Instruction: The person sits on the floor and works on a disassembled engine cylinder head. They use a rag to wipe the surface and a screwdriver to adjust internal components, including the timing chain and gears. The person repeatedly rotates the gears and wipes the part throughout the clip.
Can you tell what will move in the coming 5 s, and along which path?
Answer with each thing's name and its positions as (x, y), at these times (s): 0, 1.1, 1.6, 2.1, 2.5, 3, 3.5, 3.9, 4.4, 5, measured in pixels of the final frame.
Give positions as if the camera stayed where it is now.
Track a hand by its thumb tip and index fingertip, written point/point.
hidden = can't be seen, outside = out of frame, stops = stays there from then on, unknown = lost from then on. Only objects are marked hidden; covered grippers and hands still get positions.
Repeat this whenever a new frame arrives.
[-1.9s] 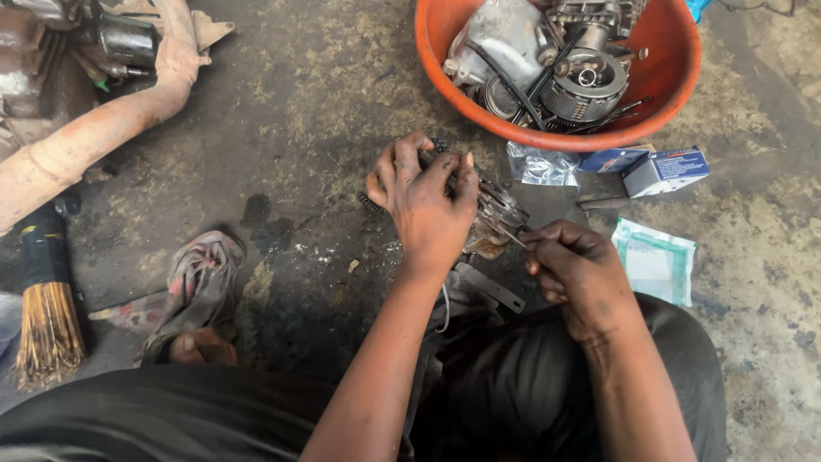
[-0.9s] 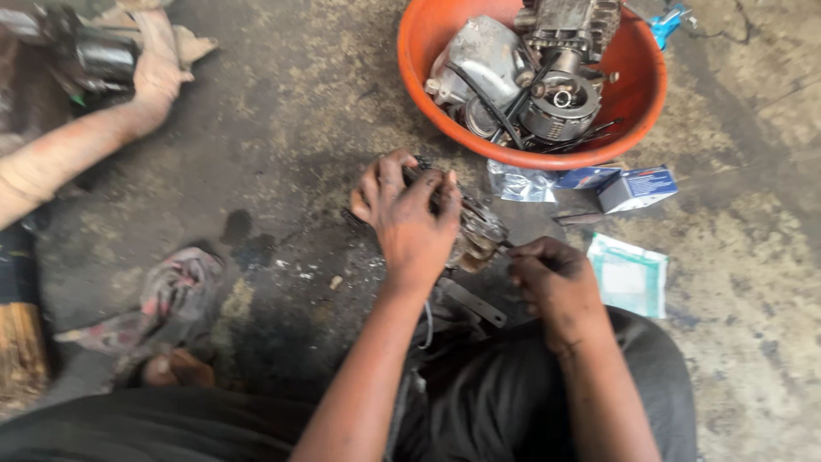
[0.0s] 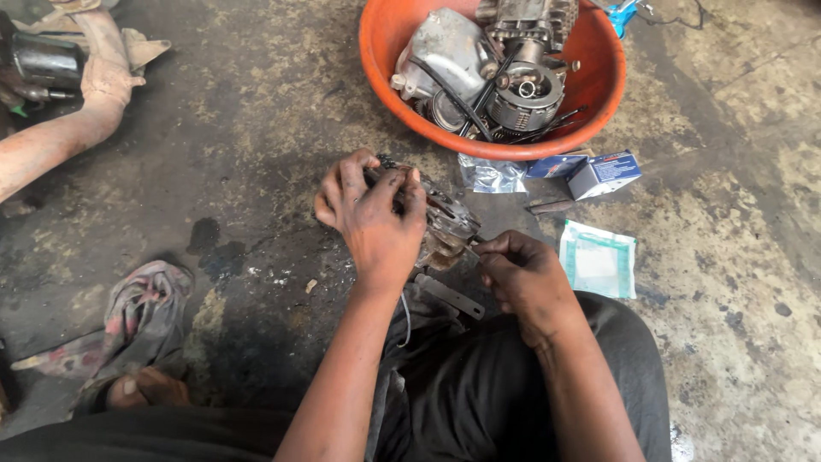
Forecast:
finned cylinder head with timing chain: (436, 223) (412, 227) (394, 233) (394, 233) (398, 276) (364, 217) (374, 214) (359, 227) (345, 245) (358, 237)
small steel wrench: (472, 246) hidden hidden hidden (591, 310) stops
left hand: (416, 184)/(410, 180) (386, 235)/(380, 223) (301, 245)/(250, 261) (289, 247)/(292, 272) (341, 262)/(330, 283) (368, 256)/(304, 235) (366, 255)/(300, 229) (339, 256)/(288, 239) (215, 254)/(264, 250) (222, 229)/(263, 241)
right hand: (483, 260)/(479, 253) (544, 224)/(549, 201) (553, 271)/(545, 250) (527, 265)/(516, 251) (439, 219)/(433, 238) (411, 226)/(410, 228) (424, 221)/(412, 212) (409, 220)/(403, 214) (383, 258)/(392, 220) (400, 261)/(407, 207)

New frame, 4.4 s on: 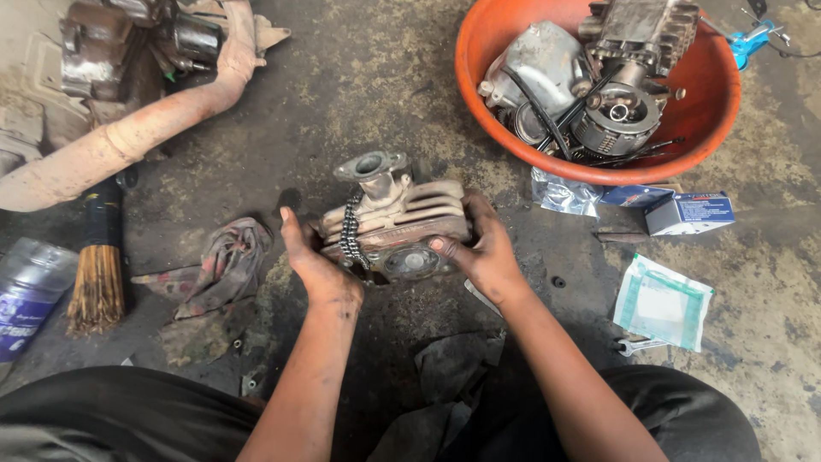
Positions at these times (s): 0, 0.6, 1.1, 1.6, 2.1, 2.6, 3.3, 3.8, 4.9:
finned cylinder head with timing chain: (395, 226) (409, 221) (435, 201) (444, 288) (432, 273) (431, 275) (428, 266) (431, 269) (441, 292)
left hand: (281, 214)/(323, 217) (290, 193)/(322, 209) (330, 166)/(350, 168) (398, 207)/(361, 241) (375, 204)/(370, 220) (372, 225)/(349, 250) (372, 215)/(362, 252) (378, 217)/(357, 248) (418, 241)/(353, 246)
right hand: (429, 245)/(446, 210) (446, 251)/(464, 199) (474, 231)/(504, 181) (467, 239)/(450, 235) (476, 223)/(458, 232) (496, 271)/(506, 277) (470, 250)/(481, 265) (473, 268)/(485, 274) (533, 259)/(555, 258)

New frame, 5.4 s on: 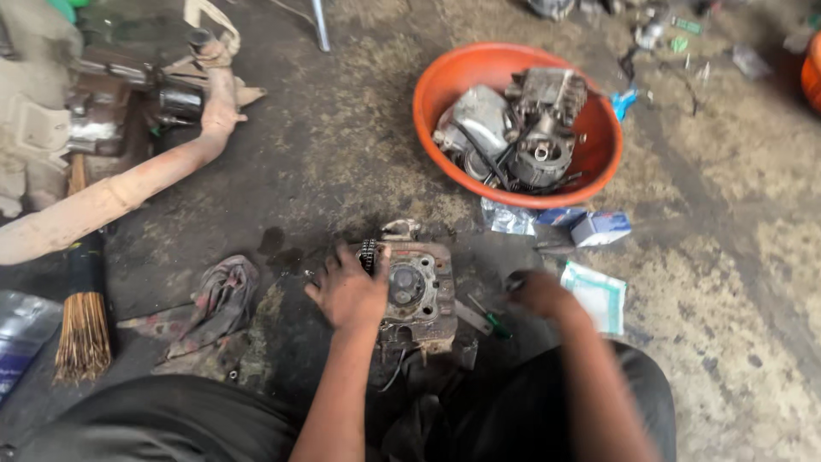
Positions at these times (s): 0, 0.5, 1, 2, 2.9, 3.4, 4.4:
folded dark sandpaper strip: (554, 249) (557, 258) (500, 242) (447, 282) hidden hidden (472, 305)
left hand: (387, 255)/(338, 244) (372, 243)/(351, 253) (390, 238)/(363, 247) (384, 228)/(369, 232) (376, 226)/(370, 250) (377, 229)/(370, 252) (368, 228)/(362, 246)
right hand: (508, 298)/(512, 281) (552, 272)/(554, 257) (502, 253)/(490, 241) (437, 313)/(430, 276) (396, 328)/(429, 278) (400, 289)/(425, 251) (426, 394)/(439, 317)

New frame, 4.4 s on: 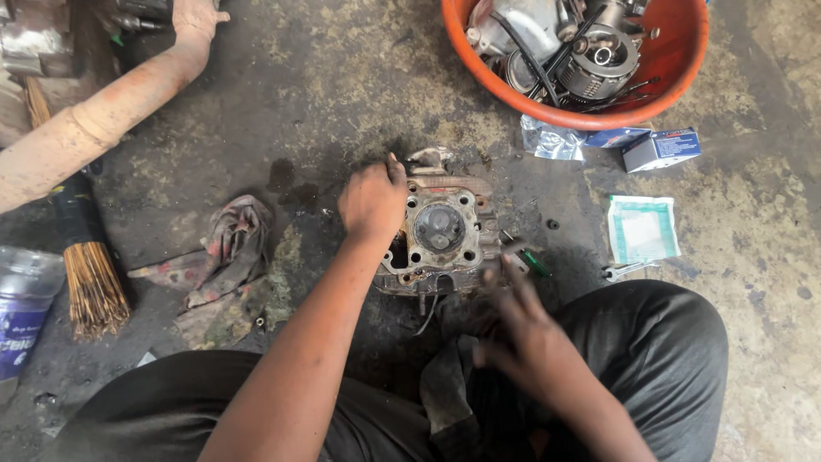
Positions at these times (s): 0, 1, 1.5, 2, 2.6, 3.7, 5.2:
finned cylinder head with timing chain: (436, 234) (417, 228) (406, 230) (422, 237) (413, 242) (427, 213) (423, 237)
grey and black rag: (452, 382) (448, 232) (430, 256) (438, 275) (440, 251) (438, 253) (458, 250)
left hand: (394, 160)/(387, 181) (397, 159)/(393, 180) (395, 158)/(393, 179) (399, 167)/(390, 190) (416, 173)/(408, 187) (407, 153)/(395, 171) (397, 160)/(387, 167)
right hand: (476, 352)/(488, 270) (427, 278)/(468, 221) (415, 207)/(429, 156) (449, 313)/(463, 292) (437, 176)/(446, 167) (464, 286)/(468, 252) (457, 247)/(478, 209)

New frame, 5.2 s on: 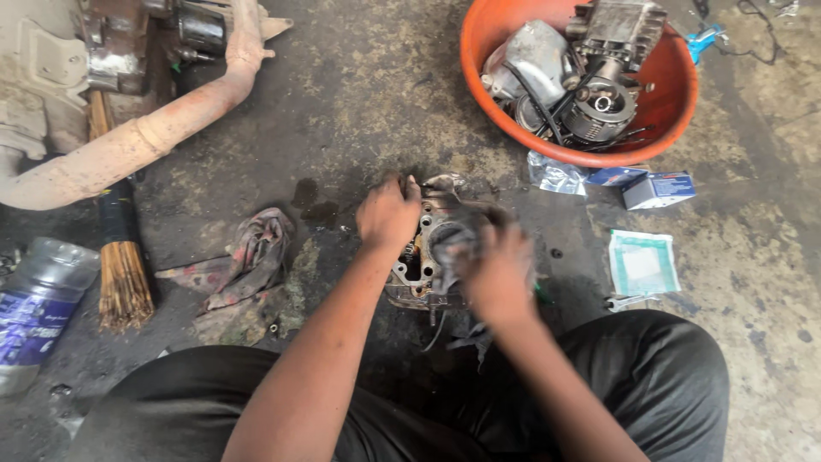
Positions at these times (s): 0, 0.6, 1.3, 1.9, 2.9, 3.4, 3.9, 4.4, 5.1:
finned cylinder head with timing chain: (431, 252) (427, 252) (441, 251) (445, 252) stops
grey and black rag: (464, 263) (487, 262) (497, 287) (497, 349) (482, 404) stops
flat metal blade: (512, 275) (512, 275) (512, 275) (512, 275) hidden hidden (514, 249) hidden hidden
left hand: (410, 180)/(400, 188) (408, 181)/(394, 182) (407, 183)/(402, 193) (408, 182)/(403, 196) (407, 183)/(400, 198) stops
right hand: (463, 259)/(483, 224) (434, 272)/(416, 243) (535, 223)/(537, 204) (507, 357)/(490, 353) (525, 273)/(526, 264) (524, 285)/(521, 272) (524, 251)/(519, 242) (501, 248)/(487, 235) (502, 251)/(480, 233)

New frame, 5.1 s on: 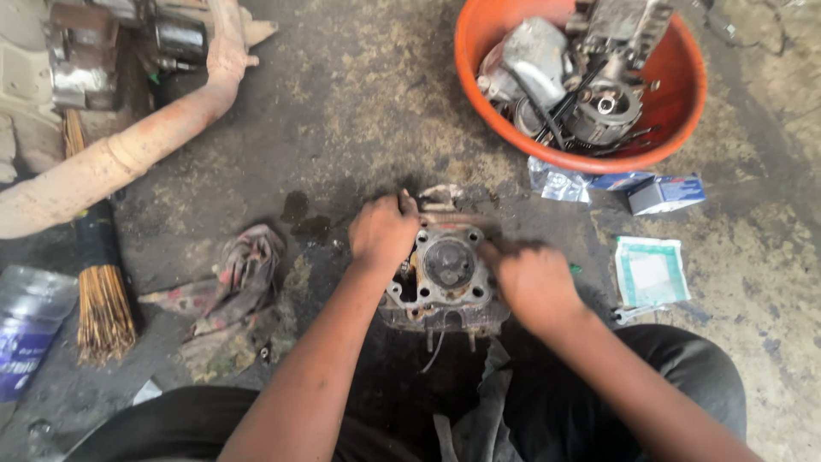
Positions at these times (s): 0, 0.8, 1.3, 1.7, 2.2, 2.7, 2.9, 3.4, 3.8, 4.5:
flat metal blade: hidden hidden hidden hidden hidden (496, 262) (496, 262) (490, 278) hidden hidden
right hand: (506, 269)/(483, 249) (502, 270)/(484, 246) (504, 265)/(487, 240) (508, 268)/(496, 242) (497, 267)/(481, 238) (507, 280)/(497, 256) (495, 276)/(496, 248) (489, 290)/(482, 256) (563, 223)/(547, 220) (508, 299)/(499, 277)

